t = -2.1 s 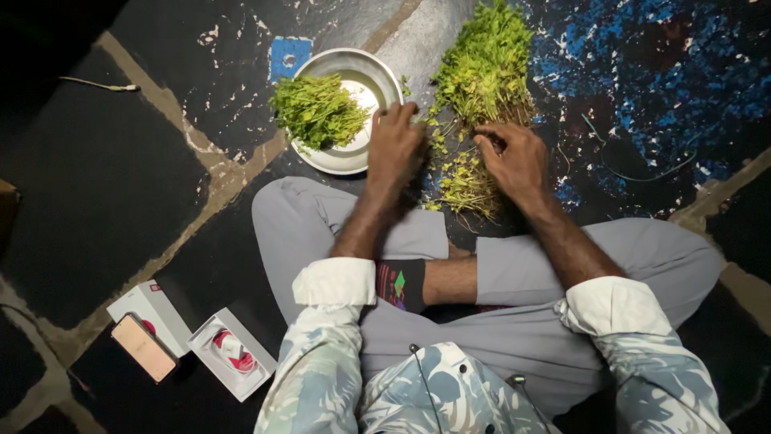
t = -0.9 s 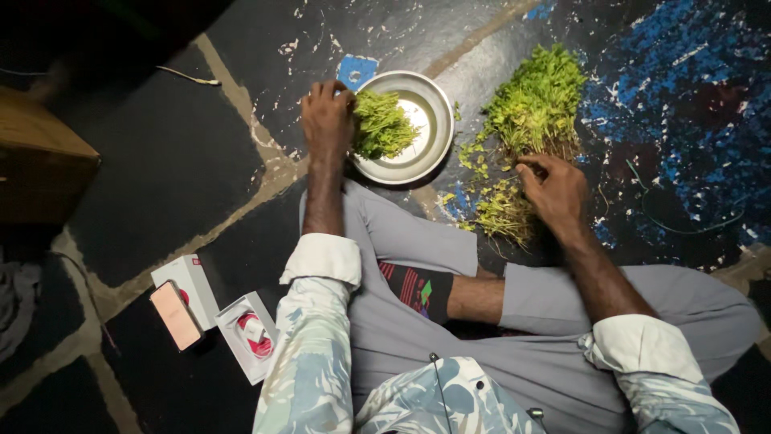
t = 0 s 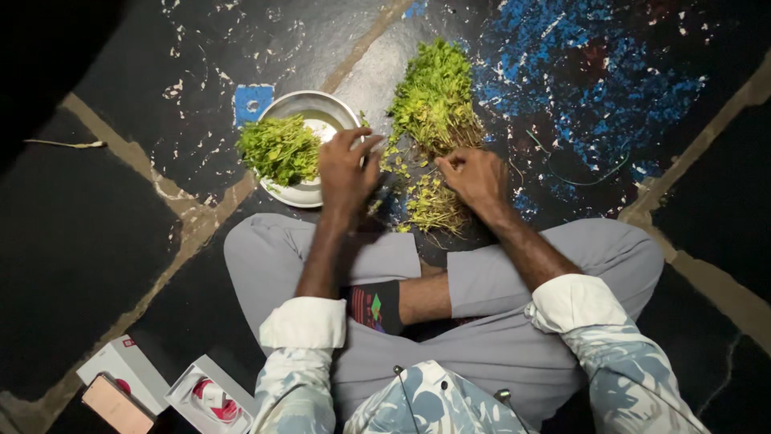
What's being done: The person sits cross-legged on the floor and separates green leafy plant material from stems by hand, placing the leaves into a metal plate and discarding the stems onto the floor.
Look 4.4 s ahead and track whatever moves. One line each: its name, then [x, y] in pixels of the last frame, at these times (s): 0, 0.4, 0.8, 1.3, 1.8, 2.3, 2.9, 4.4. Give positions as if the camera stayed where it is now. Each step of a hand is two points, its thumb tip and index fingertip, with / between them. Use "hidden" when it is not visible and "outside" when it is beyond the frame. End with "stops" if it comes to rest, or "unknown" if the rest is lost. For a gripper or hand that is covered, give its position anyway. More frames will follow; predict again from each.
leafy green sprig: hidden hidden hidden hidden [458, 121] [457, 120] [457, 115] [456, 93]
left hand: [381, 153]/[379, 141] [384, 140]/[383, 134] [387, 140]/[386, 133] [388, 140]/[387, 132] [396, 142]/[392, 131] [447, 161]/[451, 123] [450, 165]/[451, 123] [456, 155]/[457, 107]
right hand: [441, 163]/[447, 163] [455, 145]/[459, 138] [450, 142]/[457, 137] [460, 134]/[461, 135] [469, 126]/[466, 128] [465, 130]/[464, 125] [470, 129]/[468, 125] [471, 110]/[467, 105]

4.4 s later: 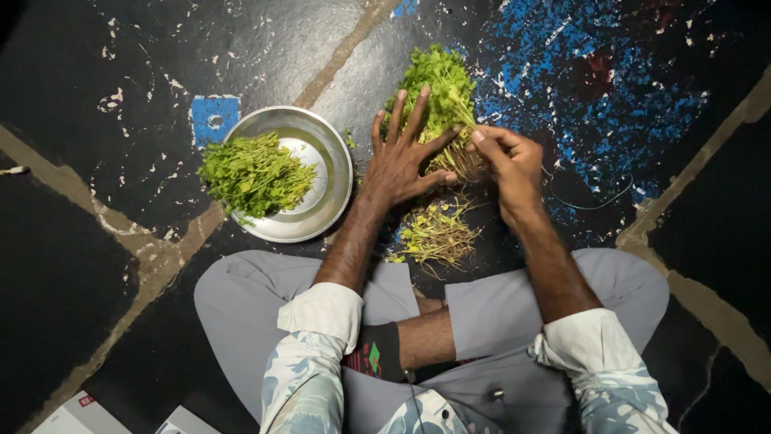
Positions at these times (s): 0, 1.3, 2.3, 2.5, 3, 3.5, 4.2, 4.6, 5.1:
leafy green sprig: [460, 116] [430, 210] [419, 225] [410, 231] [408, 235] [410, 232] [390, 211] [398, 215] [404, 234]
left hand: [457, 181]/[457, 128] [431, 229]/[429, 197] [424, 212]/[429, 212] [415, 211]/[420, 211] [412, 209]/[419, 213] [413, 212]/[419, 218] [390, 200]/[391, 199] [401, 204]/[399, 204] [406, 214]/[406, 214]
right hand: [478, 136]/[472, 129] [450, 212]/[451, 206] [436, 217]/[452, 163] [434, 216]/[449, 162] [427, 220]/[442, 164] [428, 217]/[440, 163] [439, 210]/[440, 194] [425, 221]/[419, 206] [425, 218]/[419, 209]

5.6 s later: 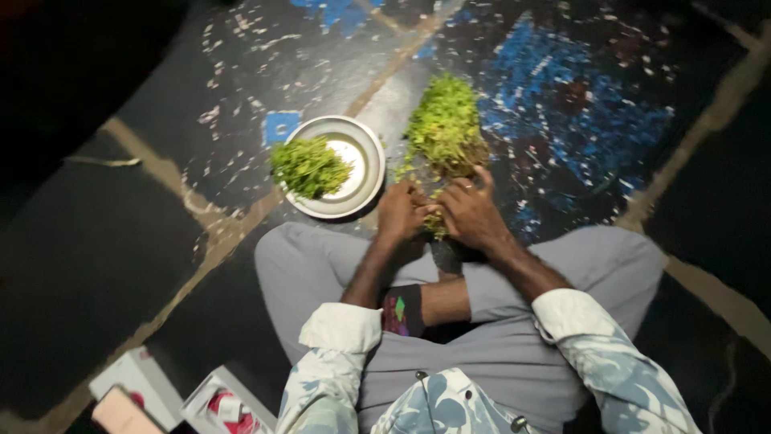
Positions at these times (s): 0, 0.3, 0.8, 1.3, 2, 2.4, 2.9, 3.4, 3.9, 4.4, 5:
leafy green sprig: [430, 210] [438, 196] [314, 155] hidden hidden hidden hidden hidden hidden hidden hidden
leafy green sprig: hidden hidden hidden hidden hidden hidden [463, 153] [466, 151] [458, 162] [422, 199] [423, 216]
left hand: [431, 206]/[421, 191] [433, 209]/[441, 197] [308, 151]/[313, 147] [304, 152]/[306, 145] [395, 165]/[392, 152] [406, 170]/[404, 157] [408, 182]/[407, 164] [456, 191]/[457, 152] [436, 174]/[427, 139] [420, 224]/[423, 192] [425, 216]/[419, 213]
right hand: [441, 208]/[442, 201] [452, 203]/[452, 200] [443, 221]/[444, 219] [439, 221]/[441, 215] [461, 170]/[467, 160] [459, 167]/[466, 161] [470, 159]/[471, 158] [476, 158]/[471, 159] [478, 163]/[474, 165] [431, 210]/[434, 201] [440, 226]/[430, 211]

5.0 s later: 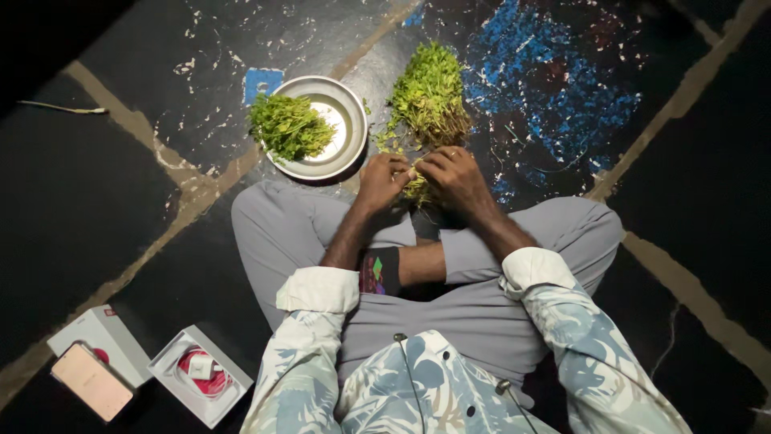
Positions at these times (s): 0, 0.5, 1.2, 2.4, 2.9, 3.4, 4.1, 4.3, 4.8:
left hand: [414, 174]/[408, 172] [415, 179]/[414, 172] [403, 172]/[413, 160] [309, 149]/[311, 133] [313, 141]/[295, 110] [326, 130]/[274, 96] [324, 118]/[311, 108] [324, 121]/[312, 113] [326, 123]/[308, 107]
right hand: [430, 181]/[421, 165] [424, 180]/[426, 173] [422, 163]/[422, 166] [417, 180]/[424, 174] [426, 173]/[421, 156] [442, 138]/[446, 129] [445, 137]/[449, 130] [446, 130]/[447, 124] [443, 115]/[443, 114]

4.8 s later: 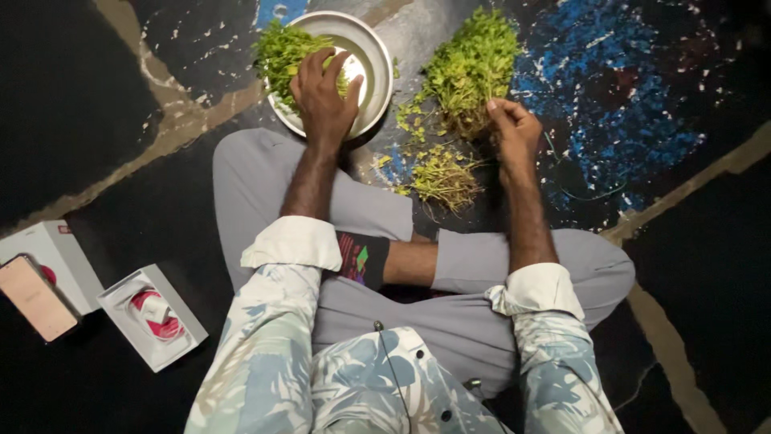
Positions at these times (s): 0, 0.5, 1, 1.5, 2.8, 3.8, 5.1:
long leafy green sprig: [488, 87] [503, 80] [507, 41] [458, 91] [424, 129] [394, 106] [410, 123]
left hand: [360, 80]/[346, 56] [466, 134]/[475, 94] [474, 126]/[479, 88] [424, 120]/[416, 109] [444, 167]/[442, 157] [403, 142]/[399, 133] [418, 152]/[414, 147]
right hand: [491, 106]/[491, 104] [507, 102]/[503, 101] [521, 97]/[519, 91] [502, 118]/[494, 115] [448, 146]/[443, 144] [450, 176]/[454, 169] [435, 165]/[437, 160]

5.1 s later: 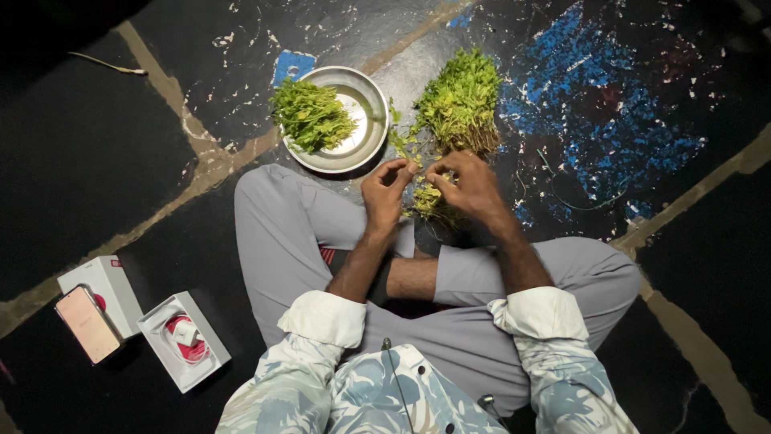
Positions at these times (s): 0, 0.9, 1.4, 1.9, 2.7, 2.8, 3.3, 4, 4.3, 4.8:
long leafy green sprig: [404, 142] [406, 135] [404, 151] [413, 153] [413, 145] [412, 144] [411, 145] [417, 144] [420, 157] [411, 153]
left hand: [413, 167]/[411, 164] [413, 167]/[418, 161] [409, 164]/[371, 131] [354, 144]/[340, 123] [387, 177]/[357, 137] [387, 174]/[356, 135] [382, 169]/[365, 136] [424, 194]/[417, 184] [424, 178]/[422, 147] [421, 175]/[419, 172]
right hand: [430, 179]/[432, 174] [422, 184]/[426, 163] [430, 172]/[433, 163] [443, 167]/[447, 161] [449, 158]/[452, 153] [449, 158]/[452, 152] [447, 159]/[450, 153] [456, 158]/[461, 152] [441, 168]/[446, 162] [435, 181]/[433, 170]

